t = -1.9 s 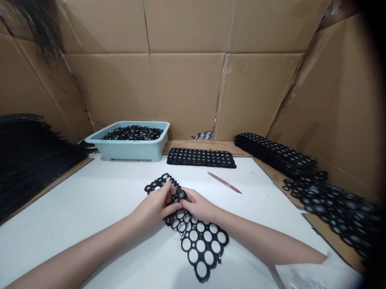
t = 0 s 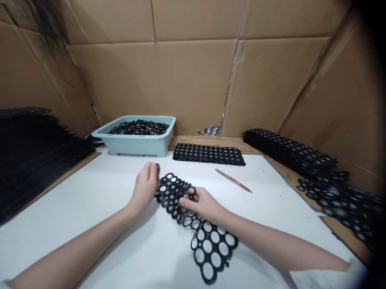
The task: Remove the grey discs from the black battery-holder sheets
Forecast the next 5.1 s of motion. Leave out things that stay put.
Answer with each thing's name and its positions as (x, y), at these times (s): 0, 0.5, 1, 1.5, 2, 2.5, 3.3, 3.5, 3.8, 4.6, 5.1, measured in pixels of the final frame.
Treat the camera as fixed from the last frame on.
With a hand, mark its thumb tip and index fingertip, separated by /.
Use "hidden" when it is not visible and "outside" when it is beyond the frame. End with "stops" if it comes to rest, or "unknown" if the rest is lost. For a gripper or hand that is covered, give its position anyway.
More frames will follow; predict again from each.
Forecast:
left hand: (159, 166)/(161, 177) (181, 192)/(183, 192) (172, 180)/(174, 188) (181, 195)/(184, 194) (183, 192)/(183, 198) (161, 173)/(164, 183) (184, 196)/(186, 193) (185, 196)/(184, 197) (184, 192)/(184, 198) (178, 182)/(175, 191) (178, 180)/(179, 190)
right hand: (180, 200)/(185, 203) (185, 193)/(188, 195) (183, 199)/(181, 195) (186, 191)/(188, 189) (185, 192)/(184, 191) (185, 199)/(184, 195) (185, 196)/(183, 190) stops

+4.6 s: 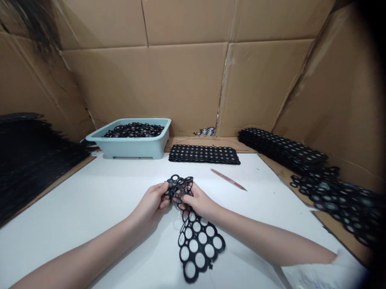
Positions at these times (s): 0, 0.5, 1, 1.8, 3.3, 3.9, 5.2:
black perforated battery-holder sheet: (194, 224) (194, 224) (193, 225) (194, 227) (198, 227) (198, 227) (192, 238)
left hand: (172, 183)/(170, 192) (172, 181)/(173, 191) (172, 184)/(167, 193) (172, 186)/(176, 189) (173, 194)/(179, 192) (176, 199)/(182, 193) (169, 190)/(174, 186)
right hand: (180, 199)/(179, 191) (180, 199)/(177, 191) (179, 201)/(177, 196) (176, 196)/(178, 199) (178, 195)/(176, 202) (180, 195)/(179, 202) (176, 211)/(171, 215)

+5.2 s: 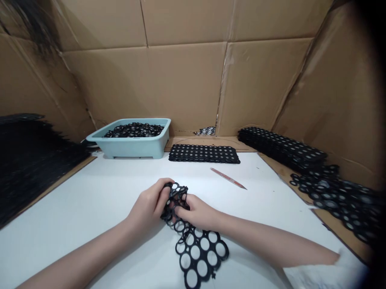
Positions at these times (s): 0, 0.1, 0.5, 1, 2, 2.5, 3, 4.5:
left hand: (170, 189)/(175, 185) (172, 192)/(176, 187) (176, 199)/(180, 191) (179, 199)/(183, 194) (178, 199)/(182, 196) (172, 188)/(175, 192) (173, 191)/(177, 185) (160, 178)/(164, 181)
right hand: (177, 210)/(171, 214) (177, 209)/(173, 215) (177, 213)/(175, 216) (179, 212)/(173, 217) (180, 213)/(173, 220) (180, 210)/(171, 215) (177, 213)/(173, 215) (177, 197)/(177, 201)

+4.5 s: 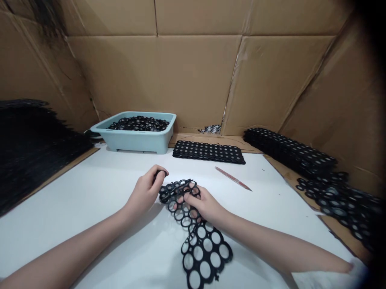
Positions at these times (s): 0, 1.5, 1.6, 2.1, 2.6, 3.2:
black perforated battery-holder sheet: (198, 230) (195, 228) (197, 229) (195, 230) (195, 233) (193, 237)
left hand: (166, 174)/(169, 177) (180, 185)/(179, 198) (180, 183)/(176, 195) (168, 175)/(166, 182) (178, 190)/(182, 196) (179, 185)/(174, 199)
right hand: (183, 194)/(181, 198) (181, 196)/(181, 197) (180, 195)/(185, 201) (180, 193)/(184, 203) (181, 199)/(177, 213) (181, 208)/(176, 212)

